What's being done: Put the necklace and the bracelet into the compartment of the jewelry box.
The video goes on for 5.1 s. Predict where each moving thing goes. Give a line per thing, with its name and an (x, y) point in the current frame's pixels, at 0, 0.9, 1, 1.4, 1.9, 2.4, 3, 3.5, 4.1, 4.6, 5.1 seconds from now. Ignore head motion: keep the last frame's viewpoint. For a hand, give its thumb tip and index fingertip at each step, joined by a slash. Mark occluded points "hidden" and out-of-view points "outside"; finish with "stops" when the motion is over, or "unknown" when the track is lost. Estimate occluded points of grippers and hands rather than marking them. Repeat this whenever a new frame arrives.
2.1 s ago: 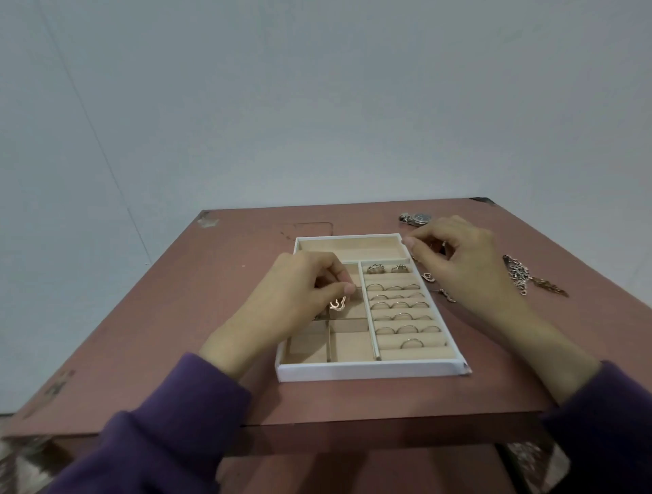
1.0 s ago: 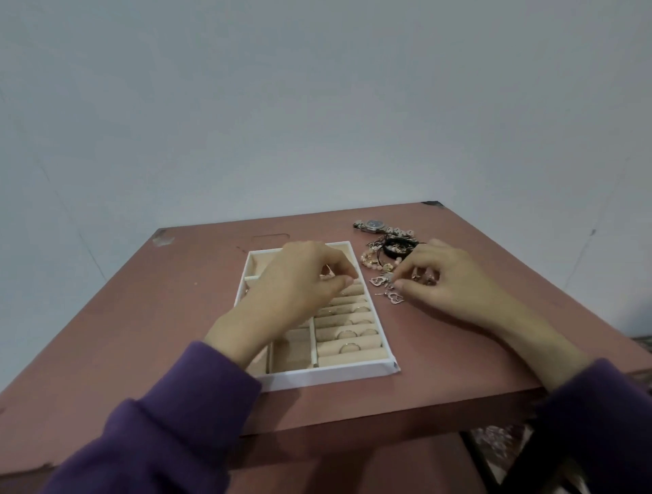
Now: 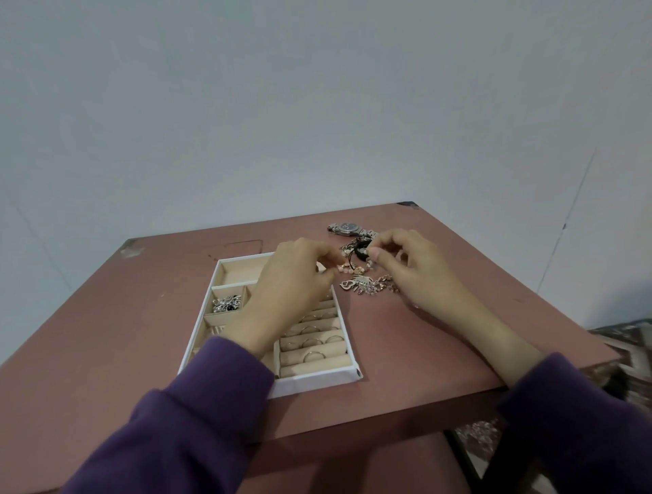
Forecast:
silver heart earring: (347, 285) (345, 258) (333, 255) (254, 300) (258, 330) hidden hidden hidden hidden hidden hidden
silver heart earring: (369, 261) (384, 251) (381, 248) (309, 252) (285, 261) (251, 304) (252, 330) hidden hidden hidden hidden
silver heart earring: hidden (420, 303) (420, 303) (420, 303) (420, 303) (420, 303) (420, 303) (423, 303) (427, 304) (416, 295) (406, 287)
left hand: (338, 263)/(348, 257) (343, 249)/(355, 244) (329, 244)/(338, 240) (250, 295)/(260, 287) (249, 318)/(268, 322) (210, 281)/(222, 270) (211, 285)/(224, 274) (276, 282)/(291, 282) (434, 297)/(419, 282) (414, 296)/(423, 287) (398, 286)/(409, 272)
right hand: (368, 250)/(366, 254) (384, 232)/(380, 238) (381, 230)/(378, 236) (312, 232)/(307, 236) (284, 241)/(279, 245) (248, 289)/(244, 294) (241, 324)/(248, 325) (351, 287)/(338, 291) (471, 258)/(439, 238) (466, 266)/(435, 253) (456, 279)/(434, 257)

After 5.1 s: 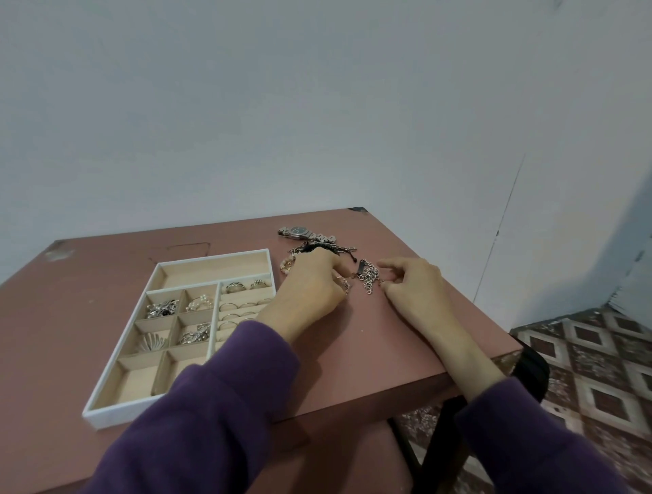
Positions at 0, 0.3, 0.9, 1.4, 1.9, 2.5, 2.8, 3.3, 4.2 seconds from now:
silver heart earring: (346, 289) (315, 282) (240, 265) (184, 321) hidden hidden hidden hidden hidden
gold link chain bracelet: (387, 281) (383, 273) (317, 222) (223, 249) (179, 253) (109, 377) (127, 390) stops
left hand: (339, 288)/(350, 274) (332, 282)/(339, 265) (246, 259)/(251, 238) (191, 311)/(205, 292) (157, 293)/(169, 281) (91, 296)/(110, 277) (88, 295)/(111, 274) (97, 290)/(119, 272) (338, 282)/(341, 276)
right hand: (393, 281)/(375, 260) (382, 271)/(363, 254) (326, 210)/(313, 175) (233, 234)/(212, 197) (184, 238)/(156, 197) (105, 359)/(48, 328) (130, 349)/(69, 342) (162, 320)/(127, 322) (375, 253)/(354, 248)

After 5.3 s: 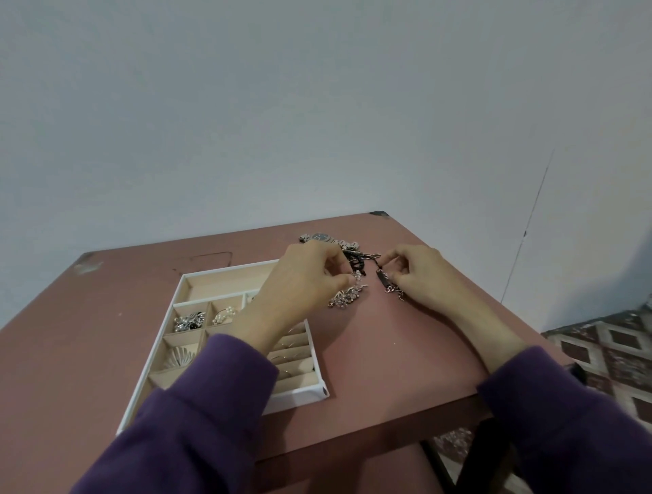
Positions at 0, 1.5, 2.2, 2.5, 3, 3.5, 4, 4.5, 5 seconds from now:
silver chain bracelet with black plate: (390, 283) (347, 200) (141, 183) (133, 230) (114, 266) (135, 383) (158, 403) stops
sparkly dangling earring: (354, 287) (295, 244) (38, 234) (17, 249) (30, 255) (41, 259) (43, 253) (36, 236) (125, 184)
thin necklace with pendant: hidden hidden (111, 314) (111, 329) (109, 333) (117, 326) (125, 318) (127, 310) (221, 254)
jeweled cluster earring: (341, 299) hidden (319, 328) stops
left hand: (359, 276)/(353, 276) (298, 235)/(292, 239) (101, 212)/(99, 220) (75, 227)/(79, 232) (84, 230)/(81, 235) (94, 233)/(91, 238) (98, 229)/(98, 234) (96, 211)/(96, 217) (162, 172)/(166, 175)
right hand: (396, 268)/(378, 266) (351, 170)/(347, 149) (140, 117)/(119, 81) (133, 176)/(111, 148) (111, 208)/(84, 176) (118, 346)/(93, 332) (175, 327)/(167, 309) (183, 323)/(180, 321) (215, 279)/(202, 290)

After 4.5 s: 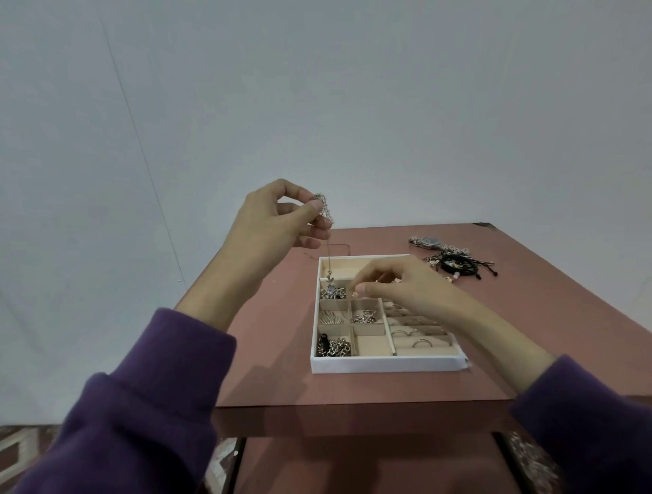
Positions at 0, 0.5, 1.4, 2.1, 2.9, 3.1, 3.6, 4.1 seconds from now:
sparkly dangling earring: (322, 210) (373, 184) (481, 258) (471, 251) (479, 256) (477, 256) (466, 255) (465, 248)
thin necklace with pendant: (330, 270) (397, 239) (519, 234) (505, 244) (486, 304) stops
left hand: (323, 198)/(319, 203) (373, 174)/(370, 176) (475, 260)/(472, 252) (460, 244)/(471, 244) (478, 240)/(483, 241) (472, 245)/(480, 247) (464, 245)/(470, 239) (458, 241)/(474, 235)
right hand: (351, 289)/(346, 287) (384, 258)/(373, 265) (509, 216)/(502, 223) (503, 240)/(496, 244) (481, 253)/(478, 259) (483, 249)/(480, 257) (473, 251)/(466, 249) (467, 254)/(466, 253)

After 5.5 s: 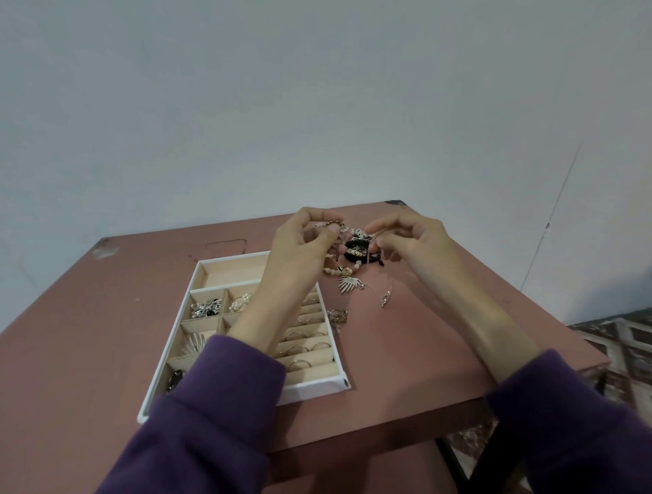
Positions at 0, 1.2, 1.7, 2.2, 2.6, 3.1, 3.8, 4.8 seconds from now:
sparkly dangling earring: (341, 234) (222, 298) (225, 312) (233, 370) (225, 384) stops
jeweled cluster earring: (337, 318) (337, 318) (337, 318) (337, 318) (337, 318) (337, 318) (343, 310) (306, 287)
left hand: (336, 225)/(346, 220) (210, 286)/(223, 277) (220, 296)/(230, 287) (231, 357)/(246, 350) (229, 371)/(241, 369) (284, 304)/(292, 301) (344, 292)/(344, 288) (315, 259)/(326, 255)
right hand: (380, 243)/(365, 233) (320, 294)/(297, 283) (324, 282)/(305, 285) (327, 293)/(329, 298) (338, 285)/(335, 289) (357, 260)/(354, 268) (386, 263)/(381, 268) (386, 276)/(384, 277)

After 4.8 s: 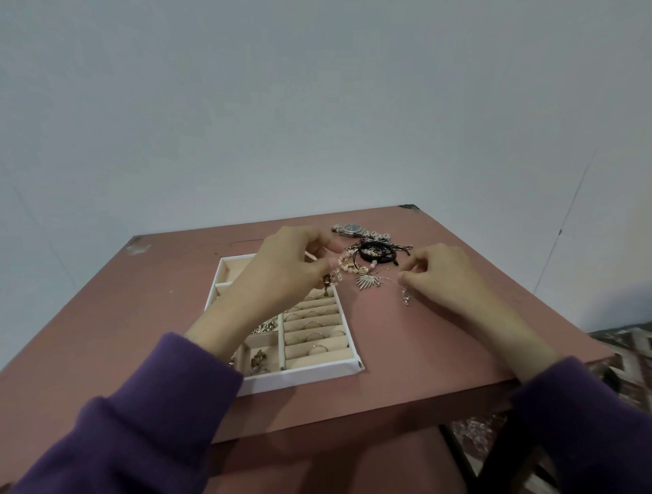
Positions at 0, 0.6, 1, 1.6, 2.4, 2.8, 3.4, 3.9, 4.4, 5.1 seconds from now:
thin necklace with pendant: (405, 295) (398, 292) (373, 220) (282, 215) (255, 332) (269, 352) (272, 363) stops
jeweled cluster earring: (329, 281) (314, 291) (286, 291) (260, 333) (263, 358) stops
silver fan-shaped earring: (369, 281) (369, 281) (369, 281) (369, 281) (369, 281) (369, 281) (364, 280) (360, 278) (348, 265) (227, 308)
left hand: (337, 256)/(348, 253) (326, 266)/(337, 259) (290, 270)/(300, 260) (265, 314)/(270, 306) (204, 301)/(212, 302) (192, 299)/(200, 303) (234, 299)/(243, 298) (341, 254)/(347, 257) (278, 263)/(292, 244) (209, 285)/(224, 254)
right hand: (401, 275)/(398, 276) (405, 283)/(416, 285) (371, 196)/(373, 195) (277, 173)/(278, 178) (240, 310)/(243, 312) (255, 330)/(258, 343) (312, 288)/(314, 293) (352, 283)/(369, 286) (341, 275)/(341, 262) (228, 307)/(226, 293)

